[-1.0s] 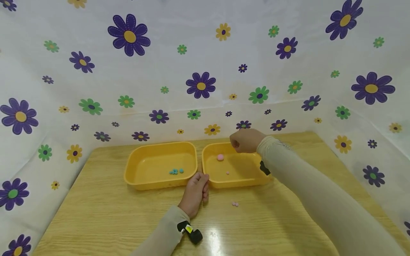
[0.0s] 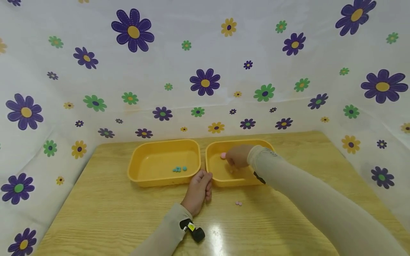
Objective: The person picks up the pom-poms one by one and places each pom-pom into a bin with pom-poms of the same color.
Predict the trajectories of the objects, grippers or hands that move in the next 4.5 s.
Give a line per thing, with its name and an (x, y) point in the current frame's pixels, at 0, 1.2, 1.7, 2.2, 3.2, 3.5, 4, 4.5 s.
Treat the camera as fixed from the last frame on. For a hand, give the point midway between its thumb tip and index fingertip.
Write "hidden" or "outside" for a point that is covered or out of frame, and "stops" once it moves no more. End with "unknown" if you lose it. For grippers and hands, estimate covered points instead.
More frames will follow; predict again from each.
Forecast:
right hand: (232, 166) (241, 180) (239, 201) (238, 202) (240, 200) stops

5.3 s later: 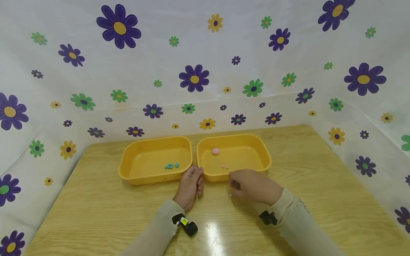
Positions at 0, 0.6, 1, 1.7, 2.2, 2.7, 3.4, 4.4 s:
right hand: (233, 187) (243, 162) stops

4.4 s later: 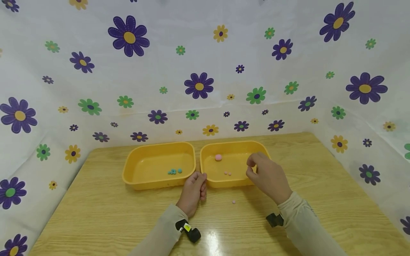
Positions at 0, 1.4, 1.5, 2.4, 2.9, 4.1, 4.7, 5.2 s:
right hand: (249, 167) (252, 162) (252, 162) (249, 154) (242, 151) (233, 164) (237, 155) (241, 154)

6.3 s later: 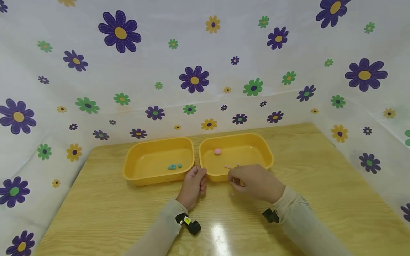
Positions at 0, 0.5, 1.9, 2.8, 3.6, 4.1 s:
right hand: (232, 182) (232, 193) (234, 195) (235, 173) (251, 157) (254, 157)

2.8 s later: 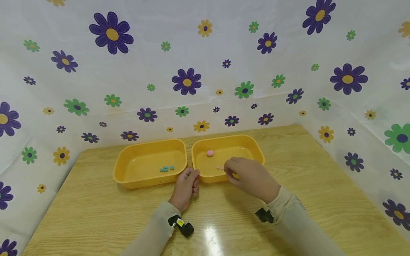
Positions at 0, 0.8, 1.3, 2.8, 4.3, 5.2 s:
right hand: (228, 173) (243, 158) (246, 158) (243, 159) stops

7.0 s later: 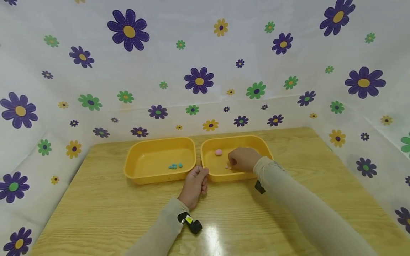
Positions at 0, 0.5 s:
right hand: (233, 165) (236, 156)

